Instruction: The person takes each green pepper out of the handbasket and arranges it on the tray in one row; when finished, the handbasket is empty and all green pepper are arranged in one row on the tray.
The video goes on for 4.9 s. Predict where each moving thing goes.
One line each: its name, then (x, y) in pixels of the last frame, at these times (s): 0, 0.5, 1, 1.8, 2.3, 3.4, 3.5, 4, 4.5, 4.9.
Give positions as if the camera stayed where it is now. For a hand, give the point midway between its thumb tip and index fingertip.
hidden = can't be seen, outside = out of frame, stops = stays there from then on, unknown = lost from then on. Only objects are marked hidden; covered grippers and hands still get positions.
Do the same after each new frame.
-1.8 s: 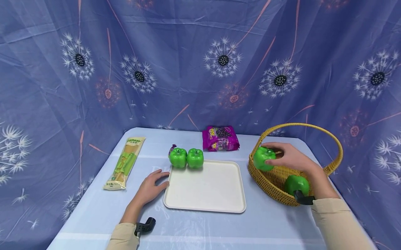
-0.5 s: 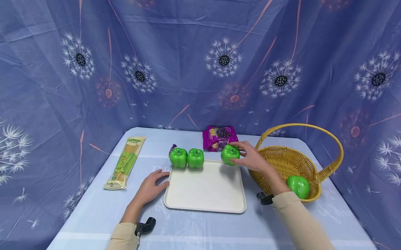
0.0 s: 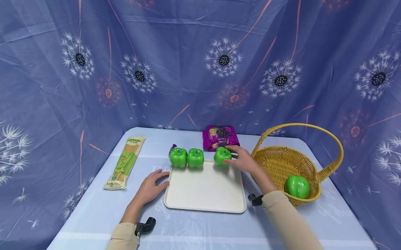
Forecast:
green bell pepper: (222, 156) (215, 159) stops
right hand: (225, 155) (217, 156) (214, 156) (231, 154) (258, 152) (284, 172) (285, 175) (286, 181) (286, 175) (287, 166)

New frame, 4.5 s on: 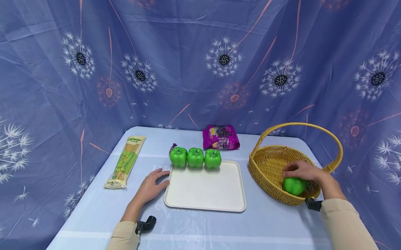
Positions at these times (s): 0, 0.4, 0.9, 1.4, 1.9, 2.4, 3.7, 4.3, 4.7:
green bell pepper: (294, 185) (295, 179) (294, 170) (294, 173) (292, 174) (291, 167) (289, 163) (288, 163) (286, 160)
right hand: (286, 174) (287, 165) (292, 154) (295, 156) (291, 164) (289, 156) (288, 158) stops

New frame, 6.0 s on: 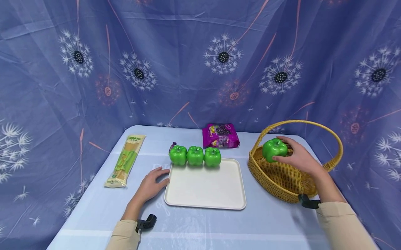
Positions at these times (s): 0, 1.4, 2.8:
green bell pepper: (274, 150) (236, 156) (229, 157)
right hand: (278, 147) (238, 156) (230, 156)

